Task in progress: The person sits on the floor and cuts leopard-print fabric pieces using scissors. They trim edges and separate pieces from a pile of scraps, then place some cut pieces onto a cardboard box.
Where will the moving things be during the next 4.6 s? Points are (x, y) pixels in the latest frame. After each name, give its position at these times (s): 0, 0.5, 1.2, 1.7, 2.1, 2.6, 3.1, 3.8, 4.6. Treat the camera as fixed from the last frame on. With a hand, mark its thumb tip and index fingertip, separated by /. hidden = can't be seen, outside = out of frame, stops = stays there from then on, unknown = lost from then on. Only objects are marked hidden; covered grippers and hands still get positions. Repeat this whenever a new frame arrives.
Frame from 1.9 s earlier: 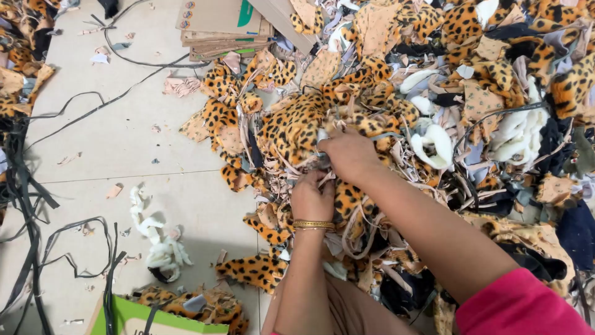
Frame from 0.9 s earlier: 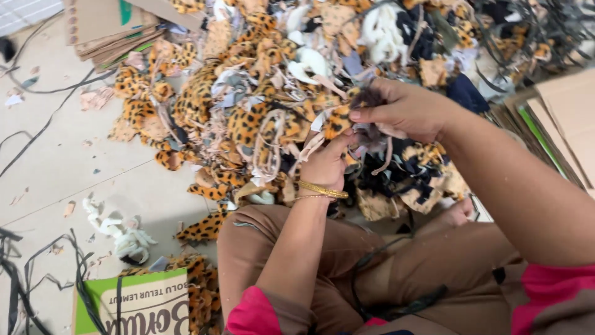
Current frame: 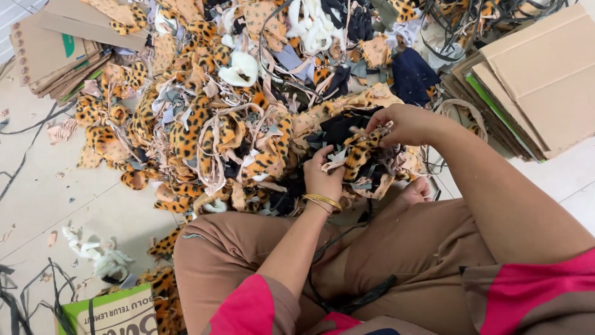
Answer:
bunch of leopard and grey fur scraps: (359, 152) (351, 159) (349, 174) (351, 173) (345, 175) stops
long navy fabric piece: hidden hidden hidden hidden hidden hidden (249, 190) (185, 178) (185, 178)
left hand: (342, 167)/(331, 149) (353, 174)/(346, 167) (338, 189)/(336, 179) (348, 183)/(346, 179) (291, 185)/(290, 178) (292, 181)/(294, 180) (240, 184)/(239, 185) (280, 198)/(286, 197) (285, 195)/(281, 191)
right hand: (382, 151)/(369, 137) (368, 154)/(349, 161) (376, 165)/(370, 160) (384, 177)/(371, 175) (378, 170)/(371, 164) (340, 183)/(319, 171) (340, 183)/(319, 171) (296, 193)/(285, 188) (285, 153)/(280, 153)

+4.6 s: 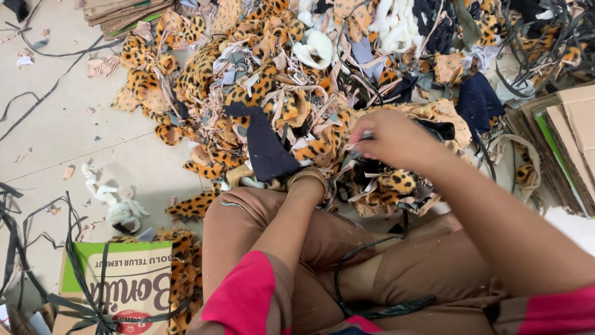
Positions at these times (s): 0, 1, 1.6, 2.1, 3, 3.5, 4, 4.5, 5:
black-handled scissors: (351, 158) (464, 162) (514, 189) stops
tangle of grey and pink scraps: hidden hidden hidden hidden (243, 81) (291, 104) (282, 85) (338, 90) (371, 115)
left hand: (325, 189)/(318, 184) (460, 168)/(440, 168) (386, 193)/(381, 168) (358, 147)/(361, 138) (250, 72)/(251, 70) (310, 131)/(302, 111) (286, 94)/(288, 88) (337, 74)/(336, 64) (373, 130)/(366, 107)
right hand: (358, 146)/(351, 145) (450, 150)/(452, 158) (428, 149)/(429, 118) (381, 150)/(376, 135) (393, 125)/(391, 118) (391, 129)/(389, 123) (393, 123)/(390, 117) (390, 100)/(364, 96) (372, 123)/(370, 106)

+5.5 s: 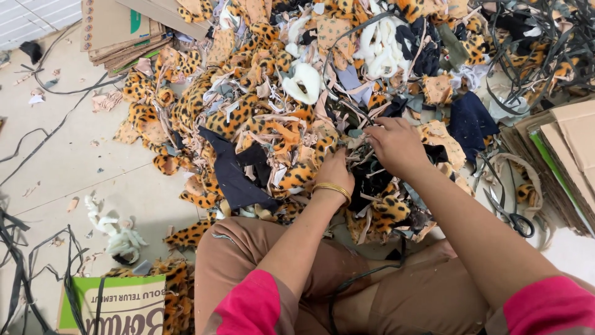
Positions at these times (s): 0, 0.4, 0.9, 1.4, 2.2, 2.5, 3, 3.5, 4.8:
tangle of grey and pink scraps: (355, 141) (357, 156) (359, 153) (349, 149) hidden hidden hidden hidden hidden
pale pink fabric strip: hidden hidden hidden hidden (318, 118) (342, 130) (321, 123) (265, 89) (300, 87)
left hand: (350, 176)/(344, 151) (352, 166)/(349, 148) (358, 164)/(354, 160) (312, 146)/(315, 138) (319, 116)/(317, 108) (322, 125)/(313, 111) (287, 149)/(287, 140) (298, 155)/(291, 150) (326, 166)/(321, 150)
right hand: (369, 140)/(366, 131) (368, 155)/(361, 156) (363, 152)/(361, 149) (357, 145)/(353, 144) (334, 143)/(328, 105) (352, 119)/(350, 108) (324, 112)/(312, 105) (304, 132)/(297, 119) (361, 163)/(354, 157)

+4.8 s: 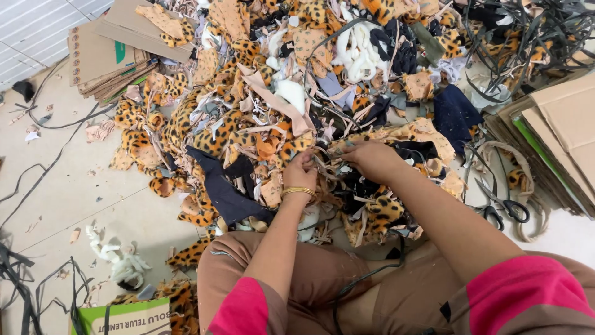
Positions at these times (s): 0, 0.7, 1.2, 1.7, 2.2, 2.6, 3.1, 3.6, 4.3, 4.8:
tan fur scrap: hidden hidden (357, 147) (345, 130) (357, 111) (358, 114) (308, 146) (334, 106) (342, 103) (305, 135)
left hand: (316, 170)/(310, 155) (323, 159)/(323, 154) (353, 146)/(349, 139) (343, 149)/(340, 145) (311, 150)/(311, 144) (294, 150)/(288, 143) (308, 144)/(302, 128) (260, 142)/(247, 129) (307, 170)/(301, 153) (313, 132)/(311, 125)
right hand: (350, 164)/(343, 159) (330, 160)/(331, 157) (364, 145)/(364, 146) (356, 119)/(351, 121) (382, 88)/(374, 90) (375, 89)/(370, 91) (307, 159)/(307, 145) (343, 102)/(337, 88) (358, 93)/(350, 82) (339, 126)/(327, 111)

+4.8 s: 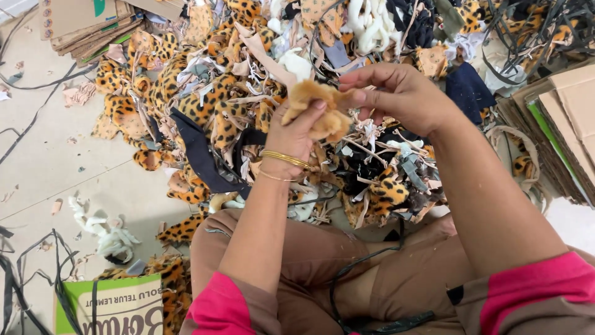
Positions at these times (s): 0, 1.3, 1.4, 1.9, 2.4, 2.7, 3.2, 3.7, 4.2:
tan fur scrap: (318, 108) (264, 106) (252, 100) (234, 91) (274, 114) stops
large leopard-print fabric piece: hidden (289, 131) (289, 131) (289, 131) (291, 126) (292, 118) (322, 137) (415, 149) (398, 133)
left hand: (324, 106)/(323, 98) (272, 103)/(264, 94) (256, 99)/(248, 89) (249, 96)/(237, 75) (288, 145)/(271, 128) (284, 133)/(265, 108) (306, 118)/(297, 77) (378, 147)/(382, 99) (364, 143)/(361, 141)
right hand: (354, 101)/(340, 83) (359, 122)/(358, 117) (364, 150)/(367, 146) (354, 134)/(356, 130) (346, 142)/(344, 139) (326, 133)/(320, 130) (372, 82)/(318, 92) (436, 129)/(430, 125) (424, 119)/(431, 83)

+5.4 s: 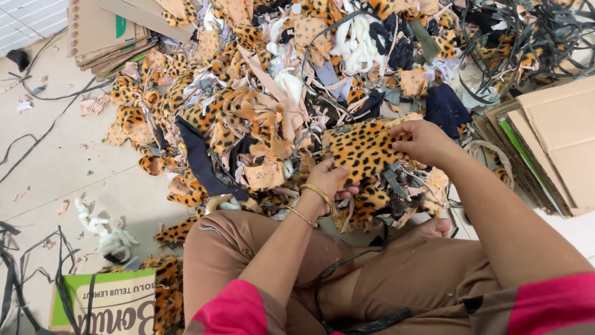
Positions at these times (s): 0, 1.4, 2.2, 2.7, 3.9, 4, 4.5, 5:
small leopard-print piece with tan backing: (265, 176) (272, 171) (361, 190) (385, 195) (381, 200) (382, 201) (375, 196) (375, 196)
left hand: (346, 168)/(345, 162) (276, 175)/(259, 162) (358, 176)/(372, 172) (356, 197)/(351, 194) (372, 201)/(371, 196) (374, 205)/(371, 200) (326, 180)/(328, 196) (319, 172)/(317, 196)
right hand: (395, 144)/(392, 133) (376, 159)/(370, 142) (382, 182)/(349, 176) (395, 187)/(390, 183) (390, 196)/(385, 191) (387, 196)/(383, 192) (431, 145)/(441, 155) (421, 146)/(433, 166)

